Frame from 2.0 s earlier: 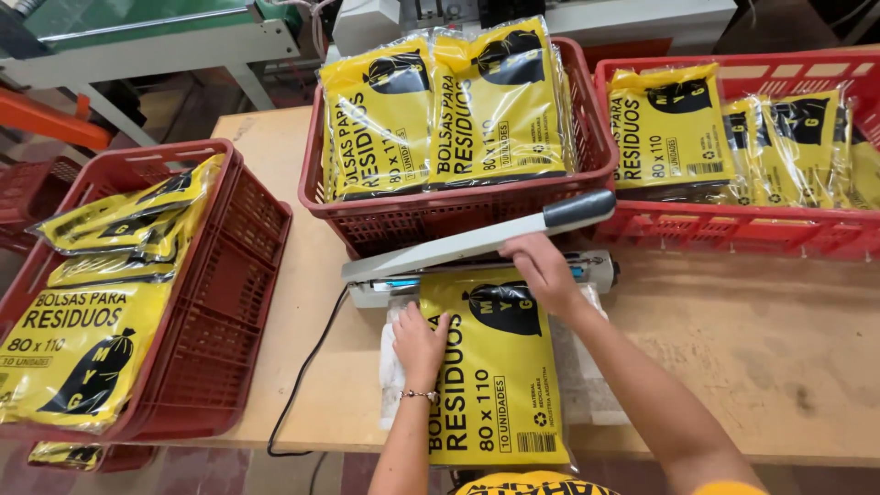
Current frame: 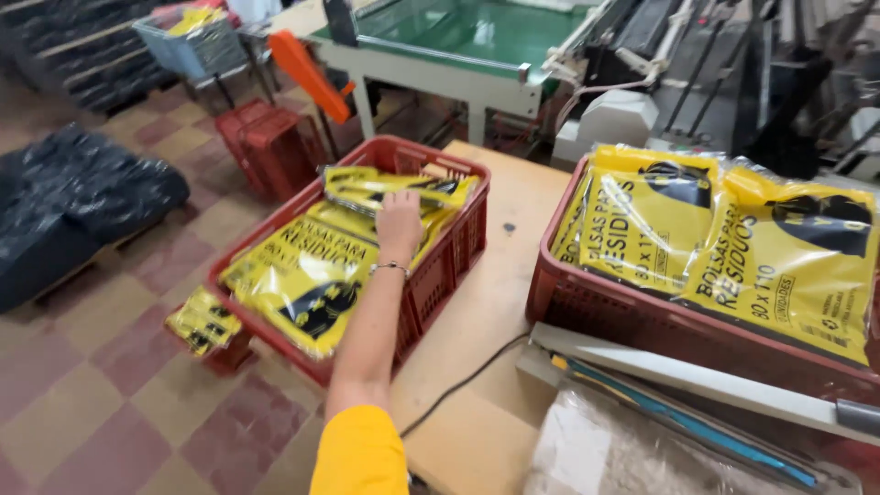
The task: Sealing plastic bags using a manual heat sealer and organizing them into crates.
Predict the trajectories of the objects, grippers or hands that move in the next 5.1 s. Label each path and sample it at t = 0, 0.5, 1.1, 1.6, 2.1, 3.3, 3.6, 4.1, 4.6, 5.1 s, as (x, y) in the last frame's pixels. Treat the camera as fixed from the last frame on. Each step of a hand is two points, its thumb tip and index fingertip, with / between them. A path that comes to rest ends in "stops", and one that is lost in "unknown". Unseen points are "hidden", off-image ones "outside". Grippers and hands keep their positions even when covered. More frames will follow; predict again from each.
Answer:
yellow garbage bag packet: (396, 190) (397, 185) (657, 442) outside outside outside outside outside outside outside
grey heat sealer lever arm: (708, 384) (708, 384) (708, 384) (708, 384) (708, 384) (708, 384) (708, 384) (696, 403) (672, 411) (666, 415)
left hand: (413, 212)/(414, 201) (445, 161)/(440, 164) (643, 390)/(636, 410) outside/(623, 488) (611, 431)/(606, 434) (569, 405)/(570, 396) (567, 405)/(571, 391) (573, 396)/(564, 390) (590, 424)/(571, 410) (604, 457)/(568, 437)

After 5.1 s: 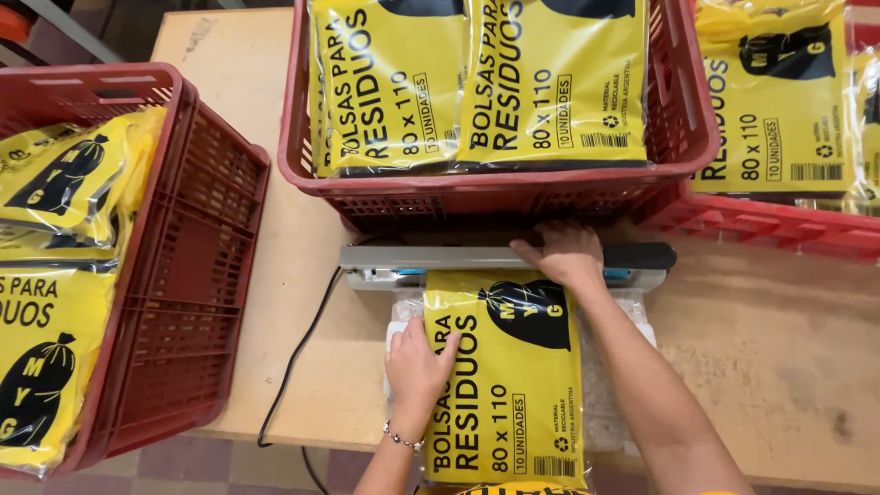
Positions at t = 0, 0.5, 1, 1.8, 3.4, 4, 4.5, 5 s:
yellow garbage bag packet: (502, 378) (502, 380) (500, 382) (504, 359) outside (852, 79) (782, 103) (782, 103)
yellow garbage bag packet: (69, 176) (69, 176) (69, 176) (69, 176) (69, 176) (69, 176) (65, 165) (224, 288)
grey heat sealer lever arm: (506, 257) (508, 257) (510, 257) (528, 263) (523, 257) stops
left hand: (458, 331)/(426, 325) (462, 334)/(426, 325) (463, 335)/(426, 324) (460, 336)/(438, 332) (452, 390)/(458, 393) (102, 269)/(100, 259) (73, 183)/(78, 189) (159, 236)/(165, 264)
right hand: (513, 243)/(539, 234) (515, 244)/(539, 232) (514, 243)/(538, 231) (562, 240)/(541, 230) outside unknown

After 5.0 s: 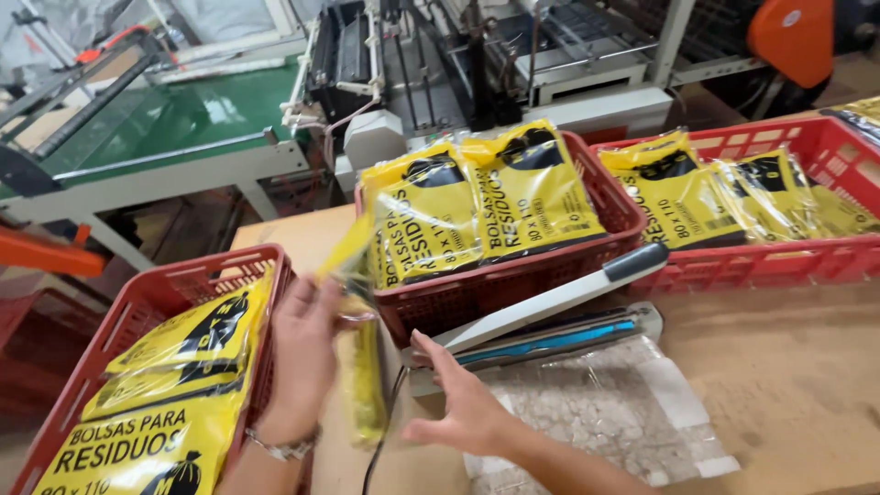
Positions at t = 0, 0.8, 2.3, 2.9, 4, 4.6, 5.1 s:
yellow garbage bag packet: (355, 330) (576, 428) (565, 436) (562, 441) (561, 401) (564, 430) (567, 432)
grey heat sealer lever arm: (543, 305) (543, 305) (543, 305) (531, 326) stops
left hand: (335, 282)/(337, 299) (519, 391)/(524, 398) (469, 368)/(466, 377) (470, 366)/(467, 375) (510, 380)/(484, 387) stops
right hand: (404, 428)/(420, 333) (624, 382)/(622, 371) (577, 312)/(582, 316) (534, 303)/(547, 302) (533, 308)/(548, 308) (533, 308)/(550, 309) (537, 297)/(542, 297)

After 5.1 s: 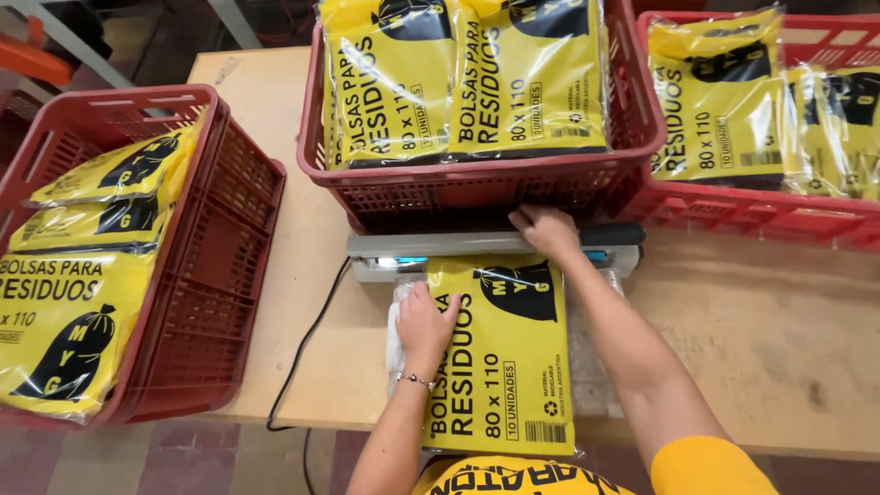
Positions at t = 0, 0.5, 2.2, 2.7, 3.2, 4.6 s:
yellow garbage bag packet: (498, 355) (497, 349) hidden hidden (717, 102) (717, 102)
yellow garbage bag packet: (117, 168) (117, 168) (117, 168) (130, 167) (131, 163) (509, 362)
grey heat sealer lever arm: (495, 242) (509, 224) stops
left hand: (460, 298)/(431, 294) (460, 317)/(453, 316) (280, 396)/(274, 392) (148, 214)/(135, 203) (122, 134)/(128, 155) (454, 298)/(455, 297)
right hand: (508, 212)/(517, 211) (555, 312)/(563, 289) unknown

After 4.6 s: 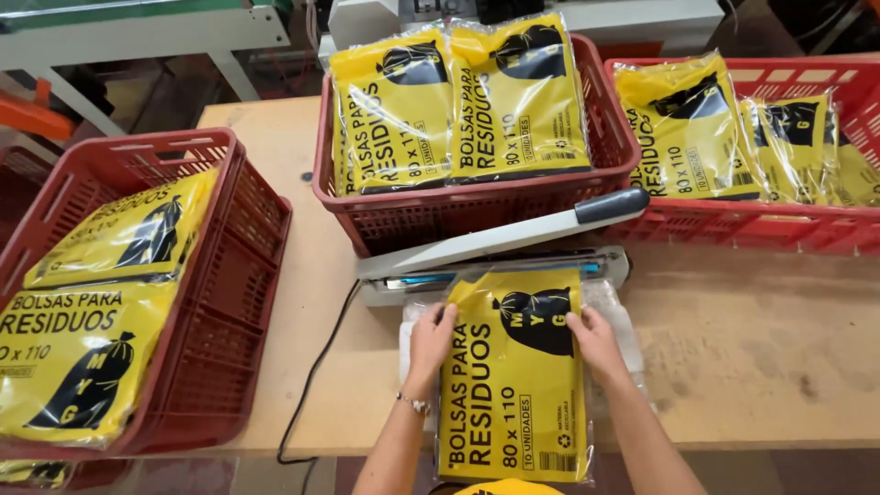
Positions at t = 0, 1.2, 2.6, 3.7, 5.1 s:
yellow garbage bag packet: (513, 374) (508, 367) (501, 312) (503, 322) (508, 365)
grey heat sealer lever arm: (503, 237) (503, 237) (503, 258) (500, 258) (510, 232)
left hand: (458, 309)/(458, 311) (428, 288)/(425, 295) (452, 291)/(427, 286) (453, 294)/(428, 286) (465, 315)/(441, 304)
right hand: (572, 313)/(572, 305) (563, 274)/(562, 270) (500, 237)/(517, 244) (498, 237)/(516, 245) (537, 258)/(526, 253)

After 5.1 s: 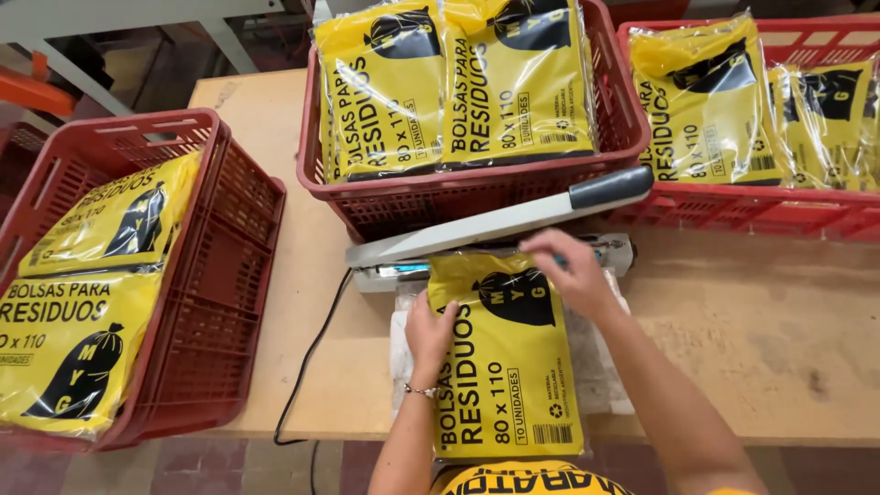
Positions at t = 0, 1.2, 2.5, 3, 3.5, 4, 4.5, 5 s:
yellow garbage bag packet: (503, 355) (554, 358) hidden hidden (715, 109) stops
yellow garbage bag packet: (113, 217) (113, 217) (113, 217) (126, 217) (115, 202) (259, 253) (501, 351) (509, 362)
left hand: (459, 305)/(435, 293) (522, 291)/(515, 261) (360, 408)/(361, 412) (169, 263)/(167, 259) (103, 198)/(116, 213) (216, 202)/(229, 221) (424, 296)/(429, 284) (440, 284)/(439, 285)
right hand: (532, 252)/(520, 246) (616, 364)/(609, 357) unknown

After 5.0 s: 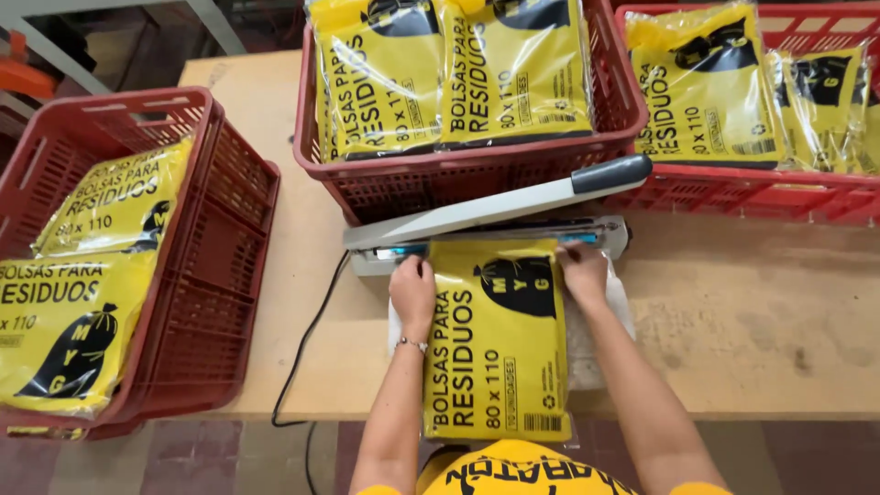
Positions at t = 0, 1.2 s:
grey heat sealer lever arm: (498, 205) (485, 229)
right hand: (554, 250)/(557, 246) (498, 206)/(515, 214)

